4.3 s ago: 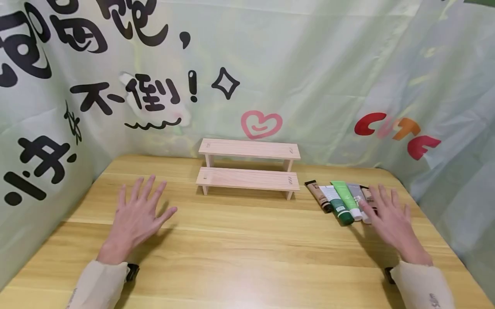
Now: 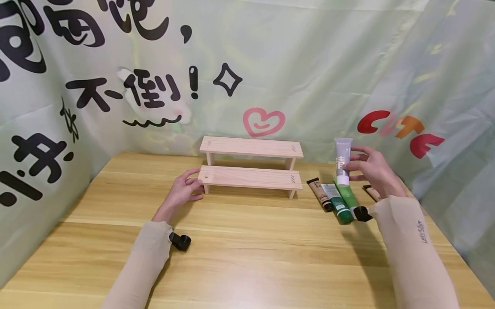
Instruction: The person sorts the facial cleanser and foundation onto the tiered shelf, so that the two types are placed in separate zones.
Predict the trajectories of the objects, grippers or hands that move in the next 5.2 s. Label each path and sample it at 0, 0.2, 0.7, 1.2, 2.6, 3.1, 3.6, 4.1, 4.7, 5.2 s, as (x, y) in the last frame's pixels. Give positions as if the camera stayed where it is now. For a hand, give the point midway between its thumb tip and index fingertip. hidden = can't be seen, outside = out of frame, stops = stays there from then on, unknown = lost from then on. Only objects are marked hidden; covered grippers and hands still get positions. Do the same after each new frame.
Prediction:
purple cleanser tube: (343, 160) (336, 154) (316, 146) (293, 140) (228, 119) (217, 119) stops
right hand: (352, 155) (345, 149) (325, 142) (302, 137) (235, 118) (223, 119) (227, 121) (264, 127) (310, 142) (336, 155)

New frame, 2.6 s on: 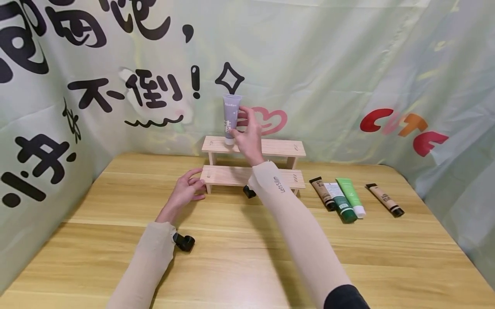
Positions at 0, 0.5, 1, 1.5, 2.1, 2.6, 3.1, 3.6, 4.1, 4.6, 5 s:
purple cleanser tube: (230, 118) (219, 119) stops
light green cleanser tube: (351, 197) (351, 197) (351, 197) (351, 197) (351, 197) (351, 197) (351, 197) (351, 197) (349, 196) (356, 184) (356, 171)
right hand: (237, 118) (225, 119) (229, 120) (266, 126) (313, 141) (338, 154) (356, 169) (362, 185) (357, 189) (368, 179) (365, 164)

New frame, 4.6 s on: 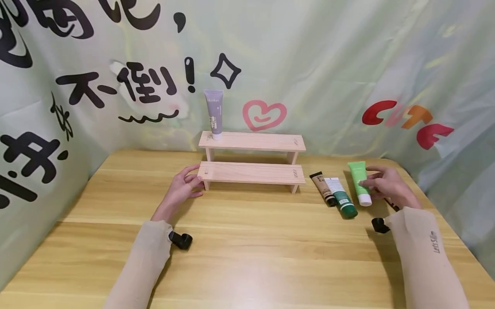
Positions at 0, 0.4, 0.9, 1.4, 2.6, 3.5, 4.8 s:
light green cleanser tube: (360, 182) (359, 167) (348, 145) (330, 129) (291, 116) (263, 117) (255, 118)
right hand: (370, 175) (368, 159) (359, 136) (339, 122) (298, 114) (270, 117) (277, 122)

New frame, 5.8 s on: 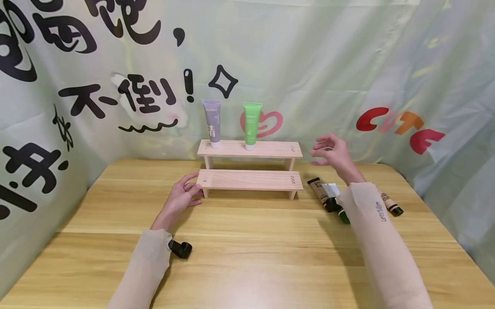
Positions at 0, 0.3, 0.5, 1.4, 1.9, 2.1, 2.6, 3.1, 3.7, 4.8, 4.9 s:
white and dark green cleanser tube: (336, 198) (336, 198) (336, 198) (336, 198) (338, 202) (338, 202) (337, 200) (336, 191) (329, 173) (308, 141) (307, 139)
right hand: (319, 146) (329, 154) (334, 162) (348, 186) (345, 195) (344, 195) (346, 192) (345, 183) (338, 165) (320, 134) (319, 133)

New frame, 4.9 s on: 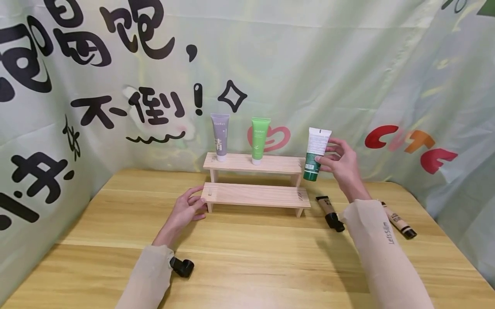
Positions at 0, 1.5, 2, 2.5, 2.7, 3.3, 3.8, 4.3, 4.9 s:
white and dark green cleanser tube: (315, 154) (287, 142) stops
right hand: (327, 147) (297, 138) (312, 145) (331, 161) (334, 166) (340, 182) (340, 191) (337, 199) (331, 203)

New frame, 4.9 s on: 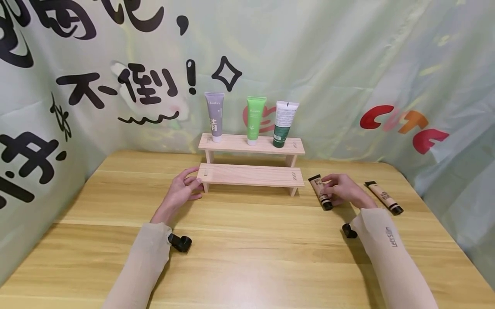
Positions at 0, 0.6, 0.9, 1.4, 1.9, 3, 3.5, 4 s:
beige foundation tube with black cap: (321, 192) (321, 183) (320, 175) (315, 166) (299, 163) (258, 161) (242, 158) (230, 158)
right hand: (326, 186) (328, 176) (328, 168) (322, 159) (308, 156) (267, 157) (250, 156) (237, 156)

